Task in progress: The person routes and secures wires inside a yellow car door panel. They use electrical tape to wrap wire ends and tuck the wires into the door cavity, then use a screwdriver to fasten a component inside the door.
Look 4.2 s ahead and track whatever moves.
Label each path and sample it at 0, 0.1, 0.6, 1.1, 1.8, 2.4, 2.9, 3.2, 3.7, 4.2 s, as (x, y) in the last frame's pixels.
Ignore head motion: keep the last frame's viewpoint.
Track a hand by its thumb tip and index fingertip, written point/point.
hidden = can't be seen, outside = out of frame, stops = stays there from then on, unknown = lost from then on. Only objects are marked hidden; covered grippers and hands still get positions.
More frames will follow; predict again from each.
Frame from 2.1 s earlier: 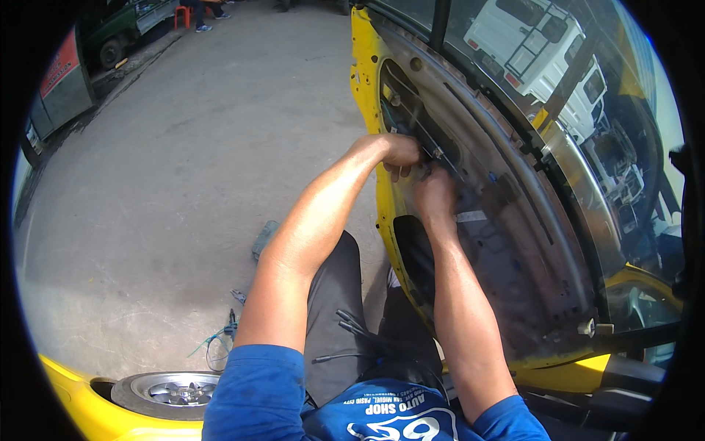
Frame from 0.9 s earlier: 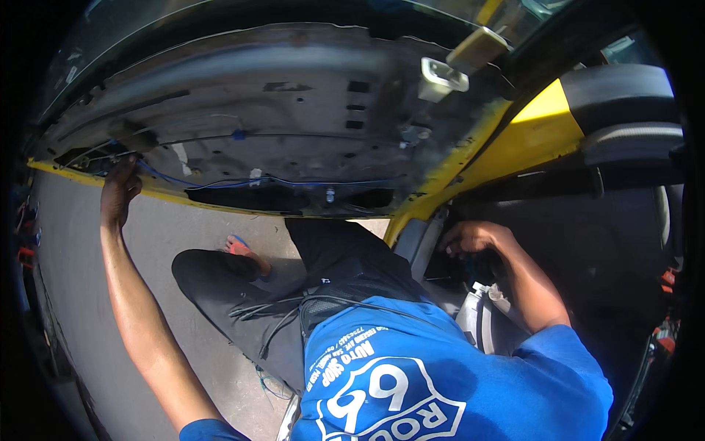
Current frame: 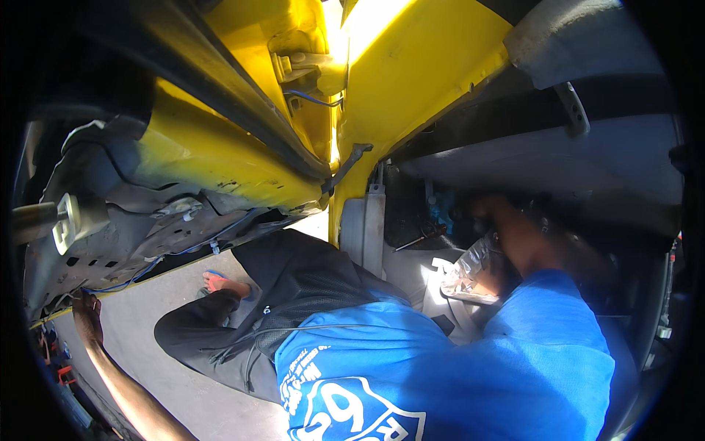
black cable tie: hidden hidden hidden hidden hidden (181, 337) (170, 330) (166, 325) (125, 318) (122, 314)
left hand: (75, 291)/(79, 289) (75, 292)/(79, 290) (74, 279)/(78, 272) (86, 275)/(93, 267) (83, 273)/(93, 270) (83, 268)/(89, 258) (83, 270)/(90, 261) (83, 270)/(91, 262) (86, 271)/(92, 261) (93, 274)/(94, 262)
right hand: (462, 215)/(460, 211) (459, 229)/(454, 226) (567, 235)/(556, 225) (512, 312)/(514, 306) (523, 285)/(526, 284) (151, 319)/(160, 317) (140, 307)/(146, 308) (138, 303)/(143, 306) (104, 290)/(102, 293) (100, 287)/(104, 292)

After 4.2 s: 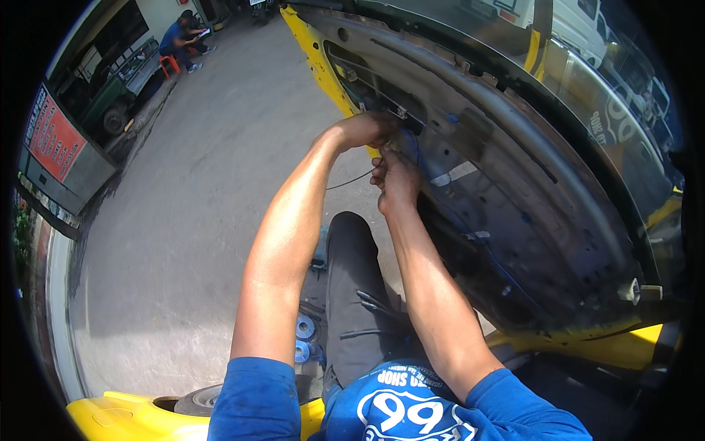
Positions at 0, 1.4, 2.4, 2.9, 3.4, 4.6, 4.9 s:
black cable tie: (362, 176) (366, 172) (380, 167) (388, 165) (383, 165) (381, 170) (385, 162)
right hand: (387, 147)/(381, 151) (394, 136)/(390, 132) (378, 165)/(382, 162) (386, 166)/(386, 169) (382, 162)/(378, 166) stops

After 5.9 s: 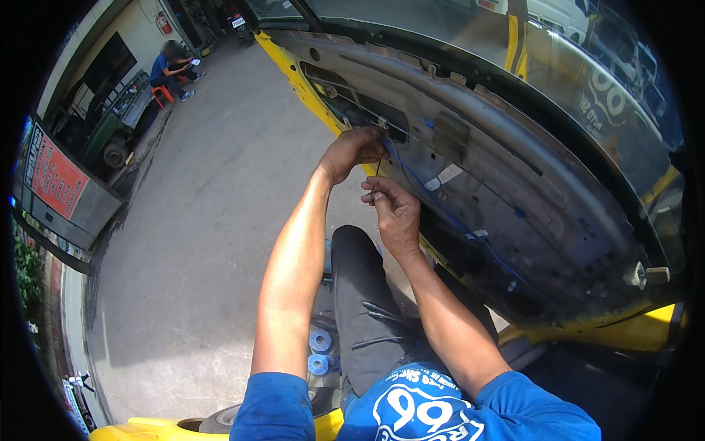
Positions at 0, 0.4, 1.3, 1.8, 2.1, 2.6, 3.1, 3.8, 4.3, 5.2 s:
black cable tie: (378, 172) (384, 155) (378, 147) (379, 146) (378, 147) (379, 144) (379, 145) (380, 145) (381, 140) (376, 144)
left hand: (377, 130)/(384, 137) (381, 141)/(385, 133) (373, 133)/(385, 134) (373, 135)/(385, 134) (375, 136)/(385, 133) (376, 135)/(385, 133) (375, 136)/(384, 132) (376, 135)/(384, 132) (379, 144)/(385, 135) (365, 146)/(379, 137)
right hand: (372, 190)/(370, 183) (385, 162)/(387, 157) (376, 154)/(379, 151) (377, 152)/(380, 150) (373, 154)/(377, 153) (375, 150)/(378, 150) (375, 152)/(377, 152) (376, 149)/(379, 152) (380, 146)/(381, 150) (377, 149)/(379, 145)

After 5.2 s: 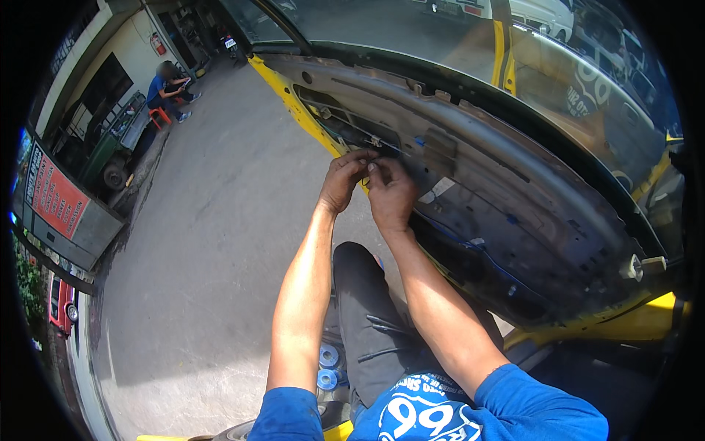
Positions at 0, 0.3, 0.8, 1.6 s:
left hand: (361, 164)/(374, 154) (364, 163)/(374, 154) (360, 167)/(370, 152) (356, 176)/(352, 165)
right hand: (372, 166)/(373, 163) (371, 161)/(371, 157) (358, 170)/(356, 165) (353, 172)/(355, 170)

